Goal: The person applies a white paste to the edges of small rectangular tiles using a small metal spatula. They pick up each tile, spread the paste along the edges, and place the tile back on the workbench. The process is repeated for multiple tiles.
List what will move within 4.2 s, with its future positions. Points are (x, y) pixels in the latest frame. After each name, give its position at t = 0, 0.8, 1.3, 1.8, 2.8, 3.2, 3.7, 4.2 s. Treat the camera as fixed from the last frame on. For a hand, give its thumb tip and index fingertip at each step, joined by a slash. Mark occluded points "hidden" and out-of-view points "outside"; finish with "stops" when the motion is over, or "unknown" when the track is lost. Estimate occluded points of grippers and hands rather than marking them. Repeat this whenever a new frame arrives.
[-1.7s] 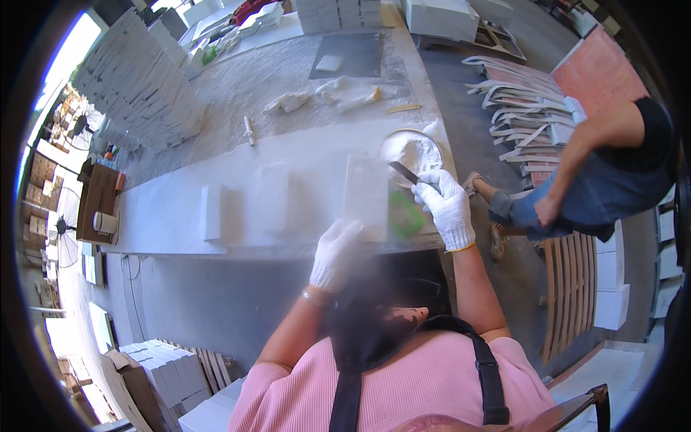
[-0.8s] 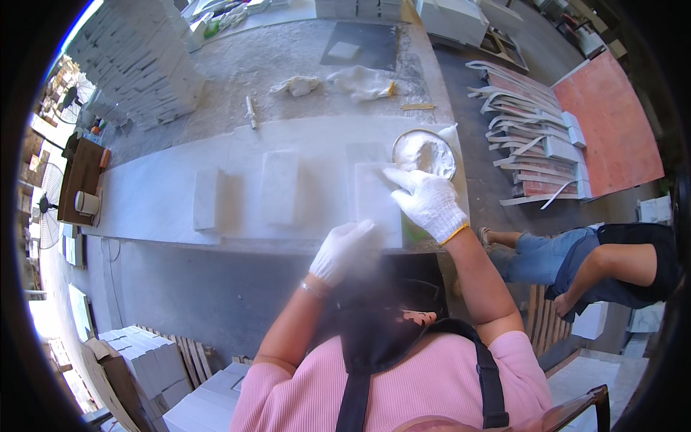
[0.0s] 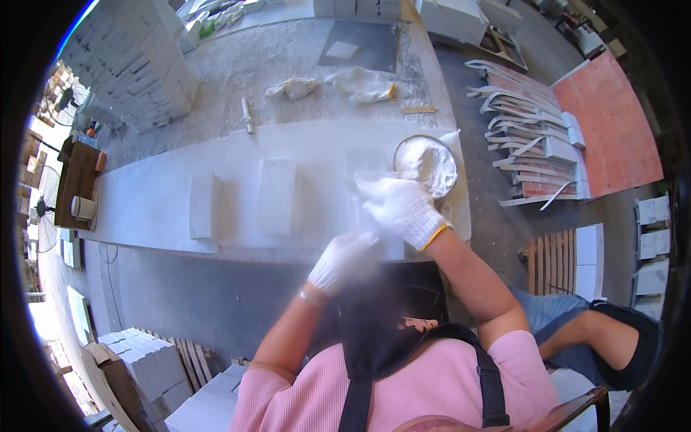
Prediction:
white rectangular marble tile: (378, 218) (380, 216) (350, 223) (363, 248) (412, 255) (451, 279) (450, 281) (437, 275)
small metal spatula: (357, 192) (383, 183) (343, 173) (402, 172) (501, 175) (490, 260) (487, 279) hidden
left hand: (373, 232)/(379, 250) (372, 232)/(379, 247) (350, 237)/(351, 241) (336, 221)/(344, 224) (394, 287)/(396, 273) (431, 307)/(433, 296) (450, 296)/(450, 275) (436, 294)/(440, 270)
right hand: (366, 203)/(360, 186) (390, 198)/(383, 180) (359, 197)/(346, 172) (448, 291)/(433, 262) (493, 192)/(486, 183) (491, 271)/(486, 259) (490, 289)/(495, 283) (443, 303)/(446, 295)

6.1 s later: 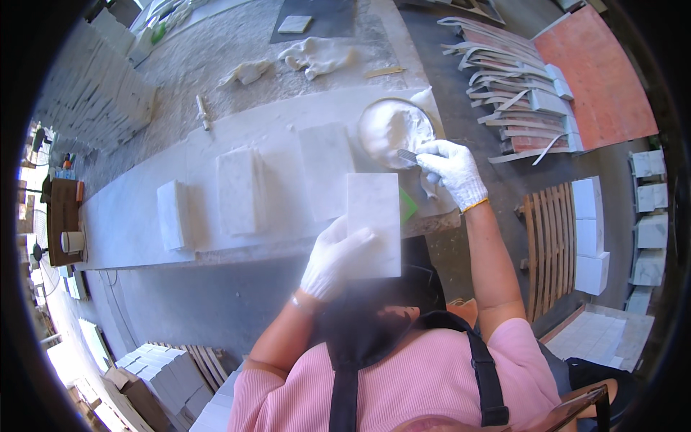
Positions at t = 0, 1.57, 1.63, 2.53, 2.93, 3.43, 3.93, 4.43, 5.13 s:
small metal spatula: (409, 157) (388, 191) (385, 190) (364, 197) (363, 194) (372, 202) (423, 145) (427, 149) (427, 149)
small white glue bottle: (421, 96) (421, 96) (421, 96) (421, 96) (421, 96) (421, 96) (421, 96) (424, 100) (392, 198)
left hand: (371, 234)/(374, 218) (380, 233)/(380, 215) (375, 231)/(376, 216) (367, 231)/(370, 219) (367, 232)/(370, 220) (367, 233)/(368, 219) (358, 230)/(362, 225) (363, 232)/(364, 226) (365, 230)/(367, 222)
right hand: (421, 157)/(418, 152) (409, 208)/(405, 185) (405, 207)/(400, 186) (389, 214)/(381, 195) (387, 210)/(378, 191) (399, 214)/(387, 195) (412, 151)/(416, 140) (415, 102)/(416, 96) (400, 212)/(394, 186)

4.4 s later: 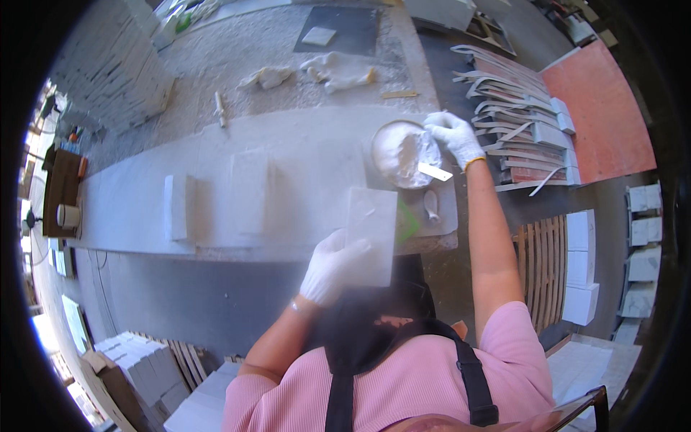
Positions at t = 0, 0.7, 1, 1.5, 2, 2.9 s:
white rectangular marble tile: (370, 237) (372, 234) (373, 234) (374, 234) (374, 234) (374, 195)
small white glue bottle: (434, 125) (400, 213) (399, 212) (399, 210) (408, 207) (435, 125)
left hand: (368, 244)/(368, 239) (370, 242)/(371, 235) (371, 242)/(373, 234) (372, 242)/(374, 233) (371, 241)/(374, 233) (371, 204)/(372, 194)
right hand: (426, 126)/(426, 121) (405, 228)/(401, 204) (403, 223)/(400, 206) (403, 222)/(401, 206) (411, 223)/(406, 201) (428, 130)/(432, 121)

